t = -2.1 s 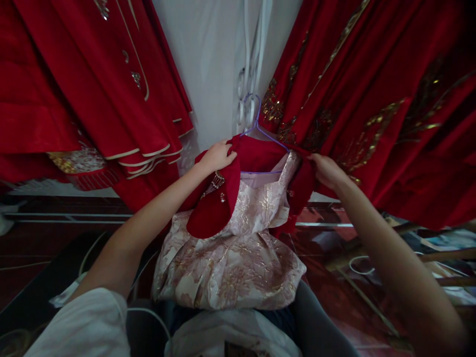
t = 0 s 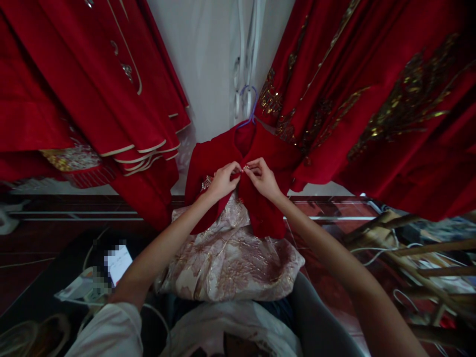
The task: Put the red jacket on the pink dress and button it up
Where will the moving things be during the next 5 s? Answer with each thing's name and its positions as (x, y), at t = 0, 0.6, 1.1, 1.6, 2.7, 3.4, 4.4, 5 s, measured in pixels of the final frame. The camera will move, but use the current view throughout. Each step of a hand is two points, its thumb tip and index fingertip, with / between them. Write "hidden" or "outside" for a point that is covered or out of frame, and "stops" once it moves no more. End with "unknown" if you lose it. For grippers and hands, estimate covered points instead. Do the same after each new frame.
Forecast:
left hand: (239, 177)/(242, 173) (243, 176)/(244, 174) (245, 173)/(245, 174) (244, 172)/(252, 187) (226, 195)/(228, 198) (219, 183)/(215, 177) (216, 184)/(212, 177) (215, 214)/(215, 211)
right hand: (246, 170)/(250, 167) (247, 173)/(248, 168) (247, 173)/(246, 163) (259, 192)/(255, 182) (228, 195)/(232, 191) (219, 179)/(221, 174) (223, 181)/(221, 177) (237, 211)/(237, 205)

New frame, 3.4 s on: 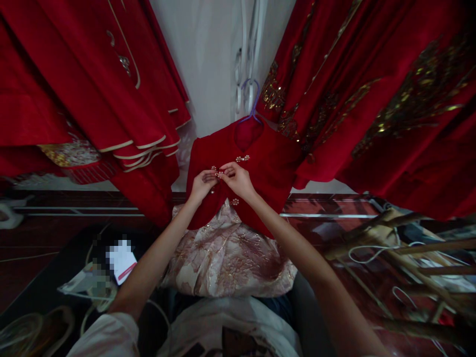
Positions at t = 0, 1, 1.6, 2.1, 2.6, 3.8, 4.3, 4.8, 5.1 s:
left hand: (219, 181)/(215, 174) (217, 181)/(213, 174) (215, 211)/(215, 209) (225, 209)/(222, 204) (223, 205)/(223, 202) (213, 199)/(211, 193) (225, 204)/(225, 202) (227, 205)/(224, 203) (222, 189)/(223, 185)
right hand: (220, 176)/(221, 171) (223, 178)/(221, 174) (237, 209)/(238, 202) (238, 212)/(244, 202) (230, 205)/(231, 201) (249, 186)/(247, 183) (234, 203)/(233, 197) (232, 203)/(230, 200) (234, 204)/(234, 201)

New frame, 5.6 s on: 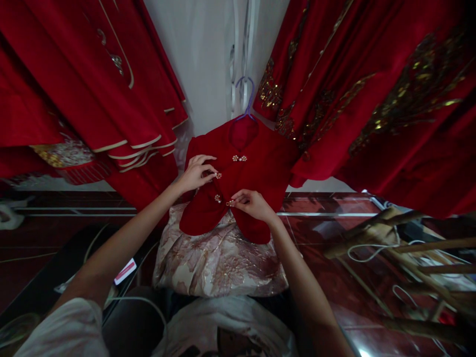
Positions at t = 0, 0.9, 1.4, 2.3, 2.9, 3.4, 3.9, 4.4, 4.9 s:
pink brocade dress: (223, 255) (223, 255) (223, 255) (227, 225) (228, 225) (227, 223) (225, 226) stops
red jacket with pearl buttons: (236, 179) (236, 180) (236, 180) (237, 141) (202, 180) stops
left hand: (215, 176)/(217, 175) (236, 163)/(239, 158) (242, 161)/(242, 162) (214, 137)/(209, 136) (208, 143)/(207, 145) (189, 152)/(186, 160) (246, 172)/(244, 174) (242, 183)/(241, 184) (241, 183)/(239, 184)
right hand: (232, 203)/(232, 201) (232, 205)/(232, 202) (238, 201)/(235, 198) (275, 136)/(281, 142) (286, 135)/(284, 146) (291, 156)/(295, 160) (265, 156)/(265, 157) unknown

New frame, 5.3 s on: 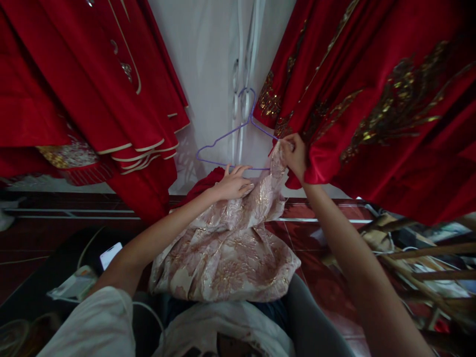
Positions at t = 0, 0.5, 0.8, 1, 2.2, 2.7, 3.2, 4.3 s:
red jacket with pearl buttons: (205, 184) (205, 184) (205, 184) (205, 184) hidden (180, 202) hidden (175, 177)
left hand: (251, 188)/(248, 189) (200, 162)/(199, 161) (192, 165)/(192, 163) (191, 166)/(191, 163) unknown
right hand: (285, 141)/(284, 143) (286, 138)/(288, 143) (287, 138)/(288, 142) (288, 138)/(289, 142) (286, 133)/(293, 143) stops

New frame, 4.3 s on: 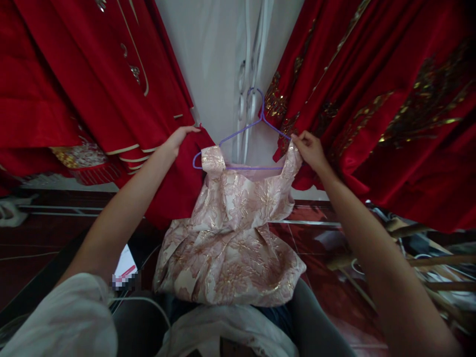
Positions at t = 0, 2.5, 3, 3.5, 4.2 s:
red jacket with pearl buttons: (181, 178) (208, 176) (206, 175) (217, 169) (242, 161)
left hand: (201, 134)/(206, 138) (226, 148)/(220, 150) (226, 148)/(221, 150) (228, 151)/(224, 151) (235, 156)/(230, 157)

